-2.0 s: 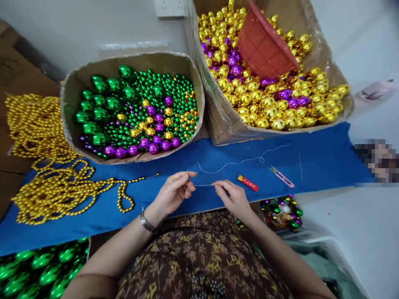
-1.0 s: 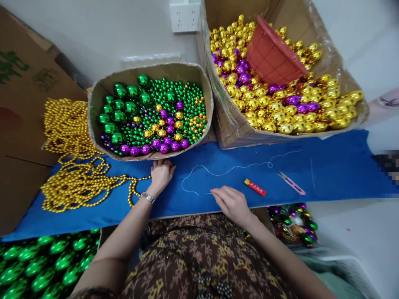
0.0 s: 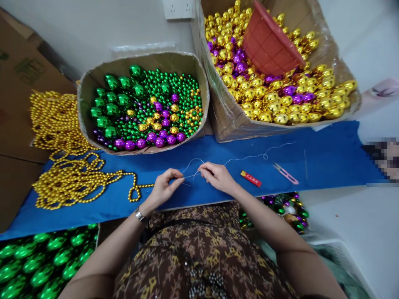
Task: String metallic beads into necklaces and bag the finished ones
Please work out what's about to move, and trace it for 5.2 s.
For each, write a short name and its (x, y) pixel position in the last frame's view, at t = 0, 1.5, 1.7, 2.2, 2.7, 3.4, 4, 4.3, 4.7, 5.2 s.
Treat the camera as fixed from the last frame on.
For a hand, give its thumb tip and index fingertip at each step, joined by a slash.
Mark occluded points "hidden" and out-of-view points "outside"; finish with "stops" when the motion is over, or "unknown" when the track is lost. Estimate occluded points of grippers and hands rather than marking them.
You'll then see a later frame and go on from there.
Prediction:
long gold bead strand: (72, 183) (63, 184) (67, 181) (71, 166) (57, 173) (49, 181) (46, 189) (46, 189) (48, 189) (41, 192)
white thread: (228, 161) (247, 158) (248, 156) (235, 155) (231, 157) (233, 159) (234, 161) stops
left hand: (183, 178)/(181, 178) (197, 167)/(196, 173) (197, 166)/(195, 172) (192, 161)/(192, 163) (191, 169)/(194, 170) (189, 168)/(190, 173) (192, 173)/(192, 176) (191, 174)/(195, 176) (193, 173)/(195, 175) (195, 172)/(195, 177)
right hand: (202, 170)/(199, 172) (214, 159)/(211, 159) (213, 163)/(206, 153) (204, 158)/(203, 163) (195, 170)/(188, 162) (197, 170)/(195, 172) (194, 174)/(189, 169) (194, 172)/(190, 170) (197, 171)/(193, 169) (206, 160)/(203, 160)

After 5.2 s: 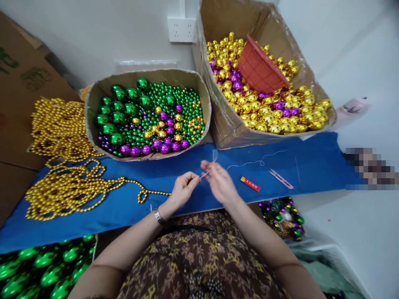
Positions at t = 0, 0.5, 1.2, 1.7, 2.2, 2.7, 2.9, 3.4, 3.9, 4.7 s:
long gold bead strand: (67, 191) (68, 191) (71, 190) (82, 187) (86, 187) (75, 192) (76, 192) (75, 191) (85, 187) (75, 190)
white thread: (239, 166) (246, 167) (248, 169) (236, 171) stops
left hand: (201, 176)/(200, 182) (193, 179)/(193, 181) (183, 186)/(184, 183) (155, 203)/(158, 201) (156, 204)/(157, 201) (149, 206)/(152, 205) stops
right hand: (211, 165)/(207, 165) (217, 167)/(213, 164) (204, 174)/(204, 175) (226, 188)/(227, 189) (229, 189)/(229, 191) stops

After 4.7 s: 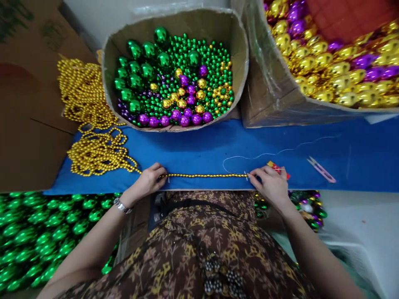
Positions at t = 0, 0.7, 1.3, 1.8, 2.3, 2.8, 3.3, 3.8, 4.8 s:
short gold bead strand: hidden hidden hidden hidden (263, 145) (265, 146) (258, 147) (248, 148) (248, 148)
white thread: (265, 154) (238, 162) (235, 162) (237, 162) (280, 151) (280, 151) (278, 151) (269, 154) (270, 155)
left hand: (167, 175)/(168, 176) (168, 155)/(169, 154) (171, 155)/(171, 157) stops
right hand: (251, 173)/(252, 175) (249, 145)/(251, 147) (242, 149)/(240, 140) (246, 146)/(244, 144) (221, 150)/(219, 145) (233, 147)/(231, 143) (219, 150)/(218, 148) (193, 154)/(192, 147) (199, 154)/(198, 149)

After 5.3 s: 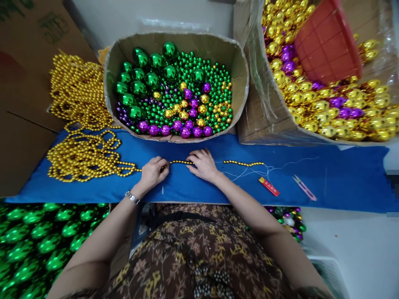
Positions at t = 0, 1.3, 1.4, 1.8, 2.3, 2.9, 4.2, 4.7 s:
long gold bead strand: (85, 158) (98, 158) (101, 157) (109, 156) (127, 166) (93, 158) (90, 160) (83, 159)
short gold bead strand: (243, 164) (245, 162) (259, 163) (275, 159) stops
white thread: (262, 170) (265, 168) (275, 167) (278, 163) (278, 167) stops
pink thread snips: (305, 188) (305, 188) (305, 188) (304, 185) (304, 182) (238, 171) (236, 167) (229, 163)
left hand: (167, 166)/(167, 168) (164, 166)/(164, 166) (165, 166)/(165, 166) (165, 160)/(163, 160) (167, 160)/(163, 161) (164, 158)/(160, 160) (166, 160)/(162, 163) (164, 161)/(161, 165)
right hand: (188, 165)/(188, 161) (191, 162)/(191, 162) (218, 160)/(217, 159) (299, 164)/(297, 157) (308, 186)/(308, 181) (238, 174)/(238, 167) (236, 170)/(239, 164) (221, 166)/(223, 160)

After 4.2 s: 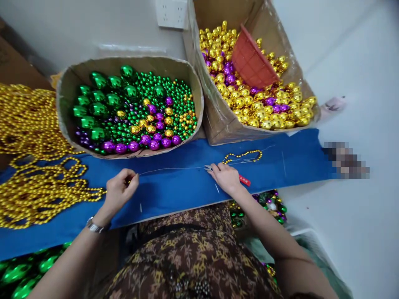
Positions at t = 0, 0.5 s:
long gold bead strand: (44, 194) (34, 195)
pink thread snips: (210, 169) (198, 167)
right hand: (210, 172)/(213, 166) (194, 171)/(196, 165)

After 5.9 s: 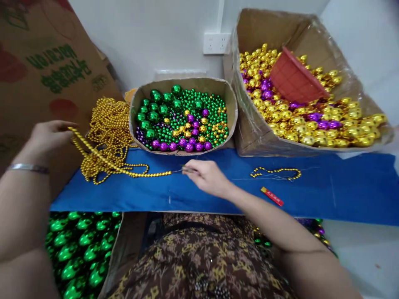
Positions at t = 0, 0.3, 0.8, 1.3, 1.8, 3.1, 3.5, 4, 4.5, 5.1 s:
long gold bead strand: (103, 162) (115, 165) (115, 165) (130, 159) (161, 168) stops
short gold bead strand: (277, 172) (277, 172) (277, 172) (277, 172) (277, 172) (277, 172) (277, 172) (277, 172) (277, 172) (266, 170)
white thread: (277, 177) (277, 177) (277, 177) (277, 177) (288, 173) (372, 202) (333, 173) (360, 179) (396, 185) outside
pink thread snips: (189, 170) (176, 182) (185, 178) (282, 179) (291, 190) outside (360, 263) (327, 241) (326, 229) (304, 200)
left hand: (78, 136)/(78, 128) (135, 151)/(135, 146) (181, 183)/(183, 183) (170, 178)/(170, 179) (240, 179)/(236, 177) (345, 197)/(336, 199) (330, 216)/(321, 218) (341, 229)/(330, 230) (338, 201)/(326, 202) (293, 162)/(285, 162)
right hand: (186, 172)/(184, 175) (178, 183)/(176, 185) (191, 180)/(188, 178) (279, 184)/(280, 177) (294, 192)/(295, 188) outside (357, 259)/(361, 255) (333, 241)/(327, 234) (334, 231)/(331, 222) (340, 193)/(334, 190)

